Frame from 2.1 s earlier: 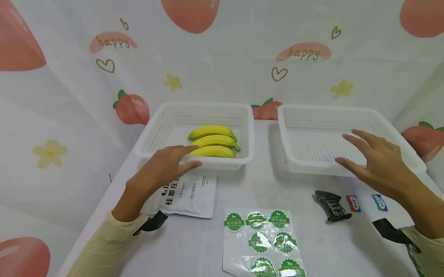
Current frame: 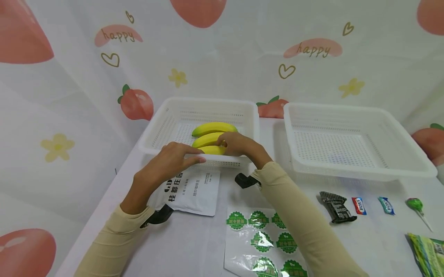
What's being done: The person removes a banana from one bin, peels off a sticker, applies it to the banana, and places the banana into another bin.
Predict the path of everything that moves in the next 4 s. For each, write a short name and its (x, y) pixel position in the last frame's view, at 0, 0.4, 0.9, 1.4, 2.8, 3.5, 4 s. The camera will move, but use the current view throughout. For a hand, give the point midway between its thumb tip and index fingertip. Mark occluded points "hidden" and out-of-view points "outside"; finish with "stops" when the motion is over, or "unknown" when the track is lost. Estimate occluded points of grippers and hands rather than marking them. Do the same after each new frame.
yellow banana: (213, 150) (214, 130) (247, 153) (260, 185) (262, 183) stops
round green sticker: (237, 221) (237, 221) (237, 221) (237, 221) (237, 221) (240, 215) (242, 213)
left hand: (200, 158) (201, 158) (201, 157) (200, 158) (236, 219) (243, 214) (245, 209)
right hand: (217, 150) (227, 133) (261, 158) (273, 189) (271, 184) (247, 214) (243, 218)

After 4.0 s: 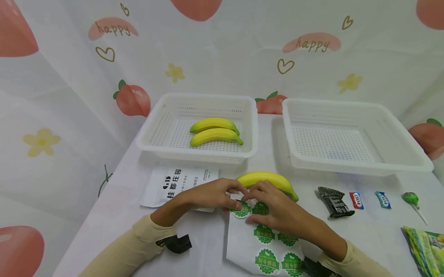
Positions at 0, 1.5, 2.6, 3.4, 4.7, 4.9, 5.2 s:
yellow banana: (266, 178) (266, 178) (267, 178) (266, 182) (270, 192) (269, 190) (278, 188)
round green sticker: (241, 209) (254, 187) (264, 178) (264, 181) (267, 190) (266, 188) (277, 187)
left hand: (244, 205) (248, 189) (257, 180) (261, 183) (292, 163) (297, 152) (298, 149)
right hand: (242, 214) (261, 185) (263, 181) (264, 184) (277, 193) (276, 193) (289, 193)

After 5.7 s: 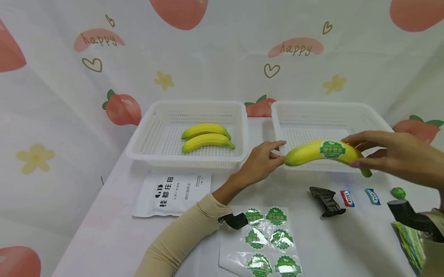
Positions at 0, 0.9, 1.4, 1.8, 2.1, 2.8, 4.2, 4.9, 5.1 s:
yellow banana: hidden (319, 142) (315, 154) (306, 160) stops
round green sticker: (332, 150) (316, 139) (313, 152) stops
left hand: (287, 151) (287, 151) (288, 151) (288, 151) (288, 151) (287, 153) (204, 161) stops
right hand: (345, 154) (329, 144) (327, 157) (324, 153) (321, 146) (315, 162) (305, 157) (232, 132) (218, 129)

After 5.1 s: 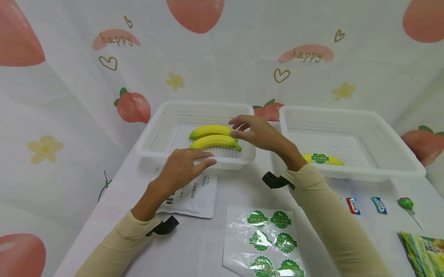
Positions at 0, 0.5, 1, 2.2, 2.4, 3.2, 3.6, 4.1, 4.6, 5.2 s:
yellow banana: (216, 141) (216, 141) (214, 142) (214, 125) (226, 119) (265, 178) (263, 185) stops
left hand: (212, 161) (212, 160) (212, 160) (212, 160) (212, 160) (212, 160) (213, 160) (239, 191) (245, 219) (241, 212)
right hand: (228, 130) (213, 130) (214, 137) (226, 130) (242, 125) (280, 184) (277, 190) (276, 188) (276, 187) (271, 193)

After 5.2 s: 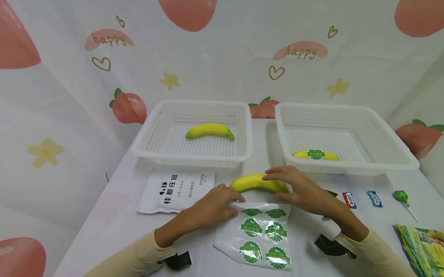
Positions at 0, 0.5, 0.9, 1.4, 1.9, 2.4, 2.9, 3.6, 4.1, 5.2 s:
round green sticker: (252, 212) (252, 210) (253, 209) (255, 206) (257, 201) (254, 203) (262, 184) stops
left hand: (239, 210) (244, 209) (244, 207) (244, 216) (249, 207) (247, 203) (256, 184) (258, 182) (255, 183) (259, 183)
right hand: (267, 190) (256, 212) (252, 215) (258, 210) (260, 206) (257, 206) (267, 185) (268, 181) (263, 183) (264, 183)

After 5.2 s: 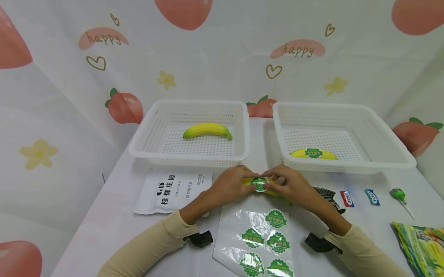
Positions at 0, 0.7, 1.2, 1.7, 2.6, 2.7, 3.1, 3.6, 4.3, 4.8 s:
yellow banana: (261, 184) (262, 186) (262, 188) (271, 190) (274, 189) (283, 188) (322, 152) (321, 118) (313, 138) (311, 144)
round green sticker: (259, 185) (259, 186) (260, 188) (266, 191) (275, 188) (285, 187) (324, 151) (323, 116) (313, 137) (310, 143)
left hand: (257, 183) (259, 189) (256, 189) (278, 172) (290, 155) stops
right hand: (263, 183) (259, 189) (266, 192) (268, 193) (283, 190) (292, 189) (332, 154) (331, 119) (321, 138) (319, 143)

